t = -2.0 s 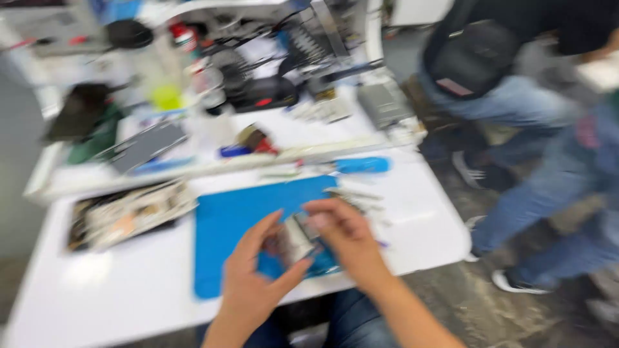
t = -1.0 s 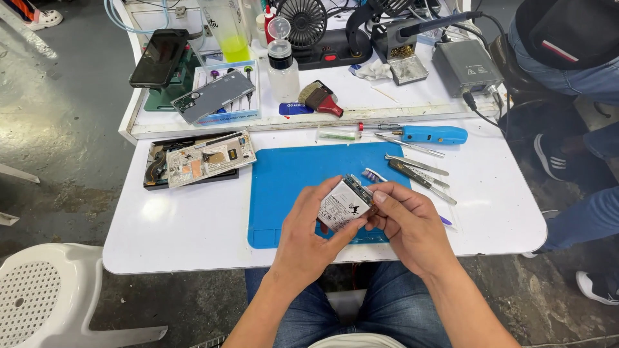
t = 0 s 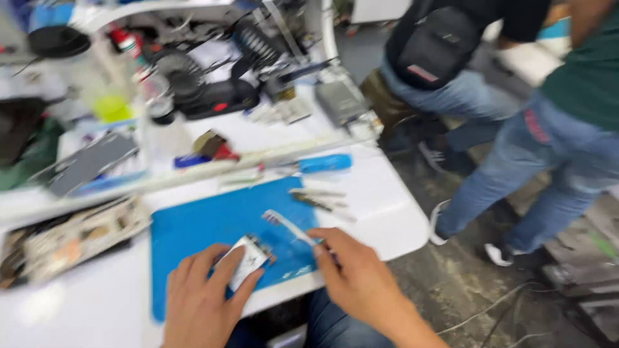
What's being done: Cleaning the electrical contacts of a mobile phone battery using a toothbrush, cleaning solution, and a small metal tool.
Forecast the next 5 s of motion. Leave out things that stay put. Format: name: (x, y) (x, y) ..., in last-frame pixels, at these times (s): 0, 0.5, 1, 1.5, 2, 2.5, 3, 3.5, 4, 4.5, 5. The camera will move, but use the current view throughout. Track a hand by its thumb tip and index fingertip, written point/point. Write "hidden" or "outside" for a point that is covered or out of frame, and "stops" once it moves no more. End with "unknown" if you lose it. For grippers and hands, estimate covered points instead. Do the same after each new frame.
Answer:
silver phone battery: (246, 261) (238, 268) (237, 269) (237, 269) (237, 273) (244, 271) (247, 268) (243, 269) (238, 268) (233, 268) (237, 275)
white and purple toothbrush: (308, 239) (274, 263) (271, 259) (273, 264) (271, 257) (280, 262) (283, 264) (274, 259) (310, 246) (315, 225) (326, 220)
left hand: (257, 274)/(242, 252) (251, 278)/(234, 260) (250, 280)/(234, 260) (250, 279)/(234, 261) (249, 282)/(234, 261) (256, 280)/(243, 265) (260, 276)/(245, 258) (256, 276)/(241, 258) unknown
right hand: (318, 251)/(310, 234) (293, 286)/(272, 259) (284, 281)/(268, 256) (292, 290)/(273, 262) (289, 282)/(270, 256) (298, 290)/(277, 257) (307, 290)/(285, 260) (290, 290)/(276, 254) (331, 255)/(321, 239) (342, 231)/(331, 220) (336, 229)/(334, 220)

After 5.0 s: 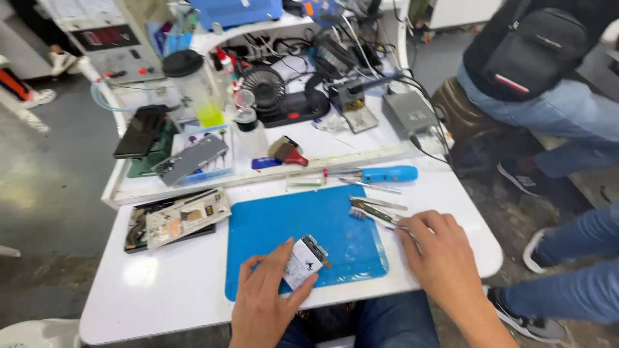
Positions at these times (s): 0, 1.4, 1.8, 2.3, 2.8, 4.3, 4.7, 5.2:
silver phone battery: (304, 262) (309, 182) (312, 185) (311, 186) (310, 187) (308, 187) (303, 192) (305, 187)
left hand: (313, 278)/(291, 240) (299, 176)/(298, 167) (305, 178)/(306, 170) (304, 177)/(307, 169) (304, 176)/(307, 169) (303, 176)/(308, 171) (298, 176)/(302, 174) (300, 182)/(304, 181)
right hand: (400, 233)/(399, 225) (317, 160)/(317, 158) (323, 167)/(319, 171) (325, 159)/(315, 170) (323, 162)/(315, 172) (317, 168)/(319, 178) (313, 174)/(313, 178) (315, 174)/(314, 176)

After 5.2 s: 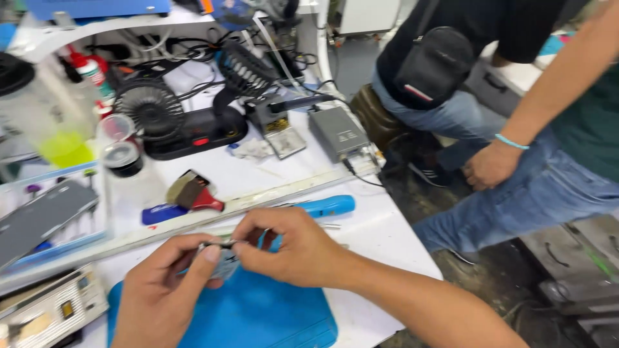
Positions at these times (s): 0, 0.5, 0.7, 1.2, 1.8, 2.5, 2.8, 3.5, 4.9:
silver phone battery: (221, 260) (220, 258) (217, 258) (203, 262) (209, 259) (211, 260) (212, 260) (210, 258) (214, 254)
left hand: (214, 250)/(221, 245) (221, 250)/(225, 241) (223, 252)/(230, 246) (210, 252)/(219, 250) (213, 253)/(222, 246) (207, 254)/(218, 242) (208, 262)/(216, 246) (211, 248)/(212, 248) (208, 247)/(217, 234)
right hand: (234, 246)/(233, 248) (243, 250)/(241, 248) (243, 251)/(243, 250) (238, 258)/(239, 254) (237, 253)/(234, 246) (239, 250)/(242, 246) (233, 241)/(241, 257) (236, 234)/(227, 245) (237, 231)/(233, 246)

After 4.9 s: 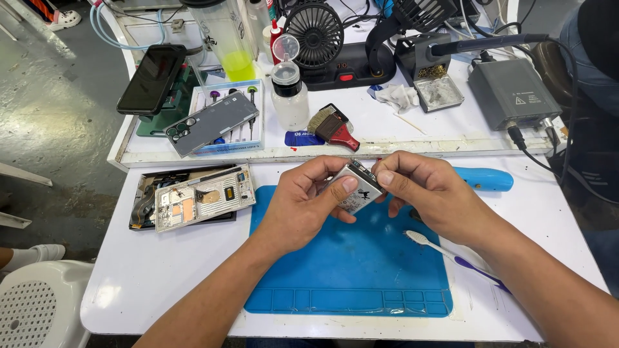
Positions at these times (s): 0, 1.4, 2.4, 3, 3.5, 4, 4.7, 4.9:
right hand: (381, 173)/(369, 186) (387, 177)/(380, 183) (387, 184)/(384, 181) (386, 181)/(382, 181) (387, 176)/(377, 185) stops

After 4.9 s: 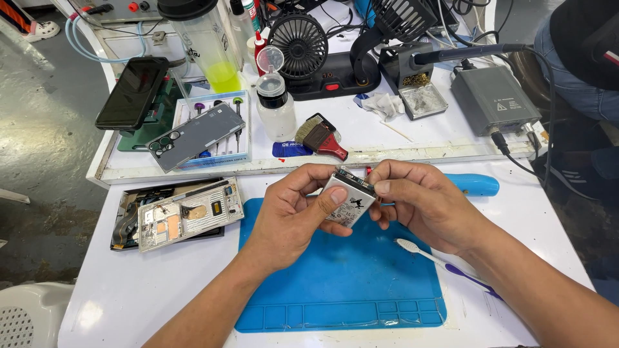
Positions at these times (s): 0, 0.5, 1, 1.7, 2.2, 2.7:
silver phone battery: (348, 198) (351, 201) (351, 206) (364, 226) (358, 213) (341, 212)
left hand: (341, 191)/(349, 176) (343, 195)/(349, 177) (336, 197)/(333, 171) (353, 220)/(355, 206) (349, 203)/(349, 194) (353, 199)/(359, 188)
right hand: (379, 184)/(366, 194) (376, 179)/(358, 167) (384, 189)/(379, 194) (377, 202)/(373, 217) (378, 190)/(373, 201) (366, 207)/(359, 202)

